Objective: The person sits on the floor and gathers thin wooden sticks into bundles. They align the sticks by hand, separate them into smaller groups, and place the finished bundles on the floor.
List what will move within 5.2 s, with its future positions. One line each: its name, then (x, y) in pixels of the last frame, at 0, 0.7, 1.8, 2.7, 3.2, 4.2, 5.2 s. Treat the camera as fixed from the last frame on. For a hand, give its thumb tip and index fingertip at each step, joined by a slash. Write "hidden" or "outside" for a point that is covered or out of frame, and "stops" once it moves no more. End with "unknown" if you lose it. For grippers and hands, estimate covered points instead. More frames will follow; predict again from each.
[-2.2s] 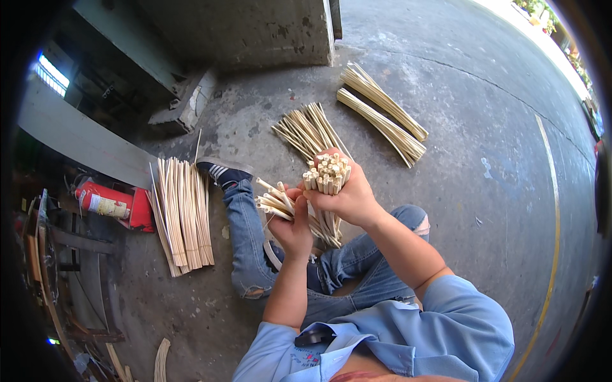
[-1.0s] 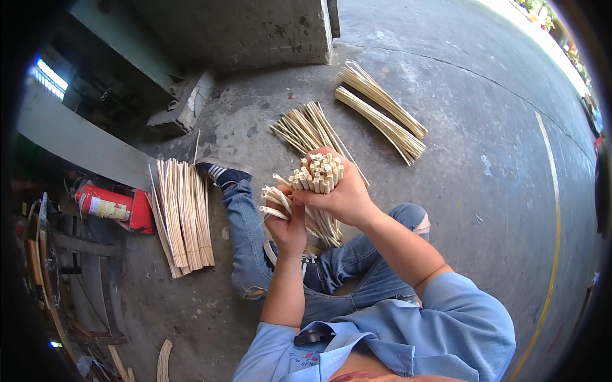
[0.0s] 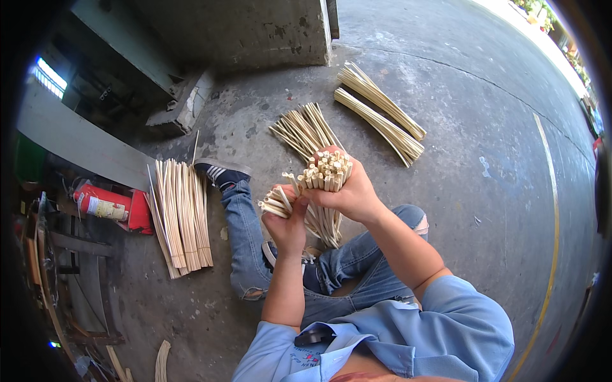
banded bundle of pale wooden sticks: (323, 191) (329, 189) (328, 190) (329, 188) (329, 187) (332, 190) (260, 203)
left hand: (307, 196)/(297, 197) (312, 202)/(306, 189) (306, 192)/(301, 181) (297, 206)/(297, 190) (301, 191)/(306, 194) (303, 193)/(308, 195) (261, 208)/(249, 193)
right hand: (308, 198)/(313, 168) (315, 191)/(319, 162) (317, 200)/(316, 166) (312, 184)/(319, 163) (312, 186)/(320, 162) (315, 189)/(323, 164) (311, 238)/(315, 187)

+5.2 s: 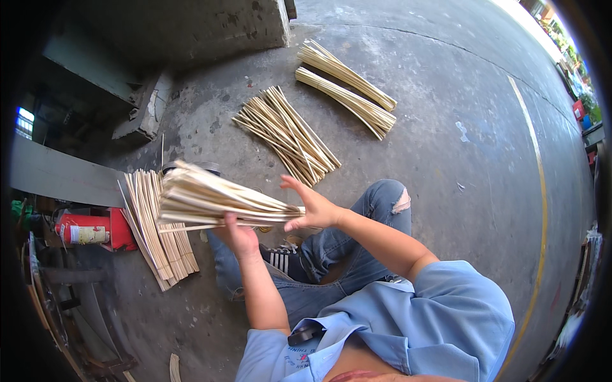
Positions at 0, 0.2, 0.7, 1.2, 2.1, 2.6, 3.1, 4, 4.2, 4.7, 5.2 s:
banded bundle of pale wooden sticks: (228, 202) (218, 221) (230, 174) (253, 178) stops
loose bunch of tan wooden sticks: (287, 136) (287, 136) (287, 136) (280, 138) (297, 129) (310, 123) (306, 126) (301, 128) (297, 133) (274, 161) (280, 146)
left hand: (228, 209)/(215, 194) (193, 229)/(197, 210) (219, 219)/(221, 212) (279, 193)/(282, 187) (306, 140)/(309, 144) (333, 136)/(320, 141) (317, 143)/(312, 148) (317, 141)/(320, 146) (307, 149)/(314, 153) (287, 183)/(293, 180) (294, 167)/(301, 168)
right hand: (286, 230)/(281, 176) (298, 240)/(286, 210) (284, 224)/(286, 207) (308, 154)/(320, 146) (302, 164)/(315, 160) (336, 141)/(347, 135) (324, 151)/(334, 145) (320, 149)/(322, 152) (313, 156)/(311, 157) (293, 186)/(291, 183) (298, 171)/(310, 168)

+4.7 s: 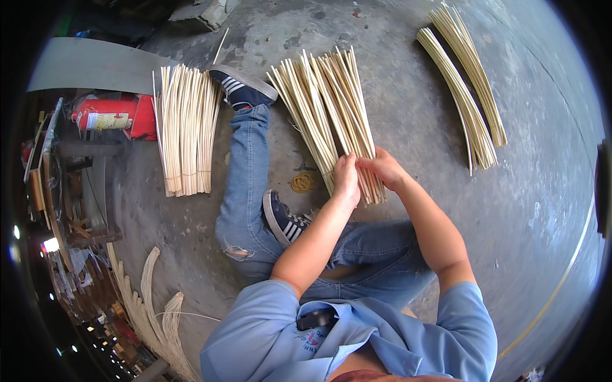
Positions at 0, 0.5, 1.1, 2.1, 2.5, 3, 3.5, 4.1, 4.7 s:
loose bunch of tan wooden sticks: (350, 122) (360, 107) (401, 88) stops
bundle of slightly curved pale sticks: (461, 97) (461, 97) (461, 97) (475, 101) (450, 165) (437, 199) (427, 193) (427, 194) (422, 207)
left hand: (350, 151)/(359, 149) (368, 137)/(375, 141) (414, 123)/(415, 129) (389, 136)/(383, 130) (416, 161)/(413, 151) (419, 192)/(411, 186) (394, 186)/(387, 191) (401, 199)/(384, 203) (374, 238)/(388, 206)
right hand: (355, 160)/(354, 152) (371, 146)/(384, 145) (418, 132)/(426, 132) (469, 121)/(468, 117) (448, 234)/(440, 216) (440, 266)/(441, 243) (439, 256)/(442, 226) (443, 259)/(448, 229) (449, 264)/(455, 242)

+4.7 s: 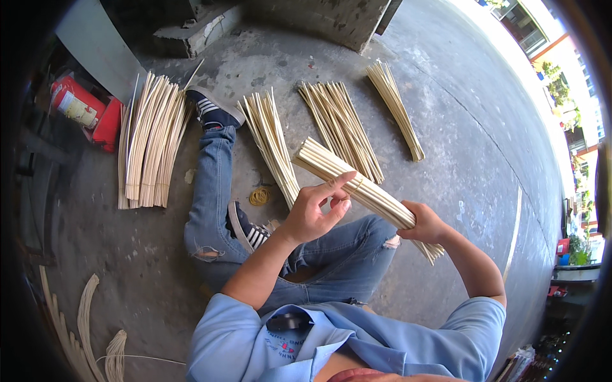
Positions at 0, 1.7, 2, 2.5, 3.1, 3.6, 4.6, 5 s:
bundle of slightly curved pale sticks: (368, 195) (394, 171) (372, 170) (376, 171) (375, 175) (372, 176) (322, 193) (273, 179)
left hand: (345, 202)/(354, 172) (250, 180)/(258, 166) (252, 188)/(258, 170) (255, 186)/(259, 183) (256, 190)/(260, 187) (261, 185)/(263, 179) (325, 226)/(326, 218) (283, 210)/(283, 203)
right hand: (401, 233)/(399, 217) (428, 207)/(430, 194) (399, 196)/(399, 182) (403, 198)/(403, 185) (403, 200)/(403, 187) (402, 200)/(402, 187) (334, 168)/(313, 150) (311, 171)/(317, 156)

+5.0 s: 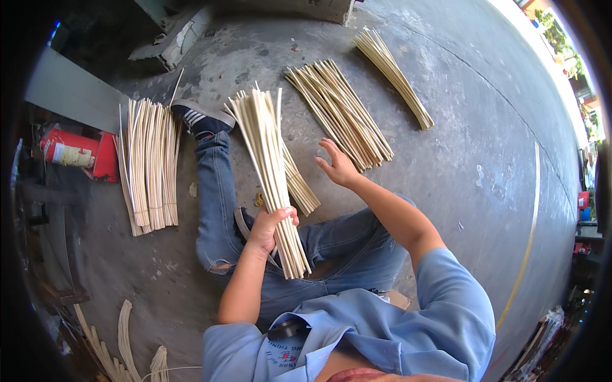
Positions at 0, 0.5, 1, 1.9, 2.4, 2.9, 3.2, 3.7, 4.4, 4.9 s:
bundle of slightly curved pale sticks: (273, 180) (282, 174) (294, 171) stops
left hand: (289, 210)/(289, 201) (301, 202)/(302, 190) (308, 205)/(309, 191) (304, 200)/(302, 187) stops
right hand: (315, 161)/(319, 143) (304, 177)/(301, 182) (309, 189)/(308, 191) (310, 185)/(307, 187) (305, 188)/(303, 189) (304, 191)/(307, 191) (305, 190)/(309, 191) (311, 183)/(308, 185) (305, 191)/(308, 192) (305, 192)/(308, 193)

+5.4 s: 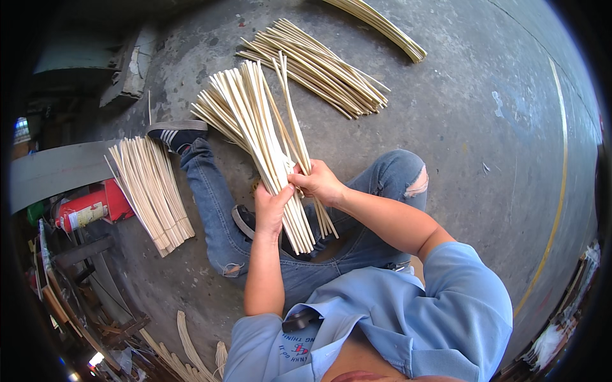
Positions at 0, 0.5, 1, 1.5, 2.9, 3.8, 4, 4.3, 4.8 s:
bundle of slightly curved pale sticks: (269, 158) (269, 158) (268, 158) (239, 137) (289, 64) (286, 75) stops
small handful of thin wooden sticks: (301, 152) (301, 150) (302, 150) (334, 126) (399, 81) (360, 84) (333, 97) (300, 111) (288, 115)
left hand: (291, 184)/(286, 169) (289, 183)/(285, 168) (289, 181)/(284, 167) (269, 155)/(263, 147) (307, 69)/(297, 71) (340, 134)/(332, 116) (344, 168)/(339, 154) (330, 186)/(329, 190) (273, 162)/(270, 159)
right hand: (287, 178)/(294, 175) (287, 175)/(294, 174) (287, 173)/(294, 174) (320, 137)/(323, 142) (383, 88)/(379, 93) (345, 93)/(344, 97) (316, 118)/(321, 123) (287, 174)/(286, 173) (286, 135)/(294, 141)

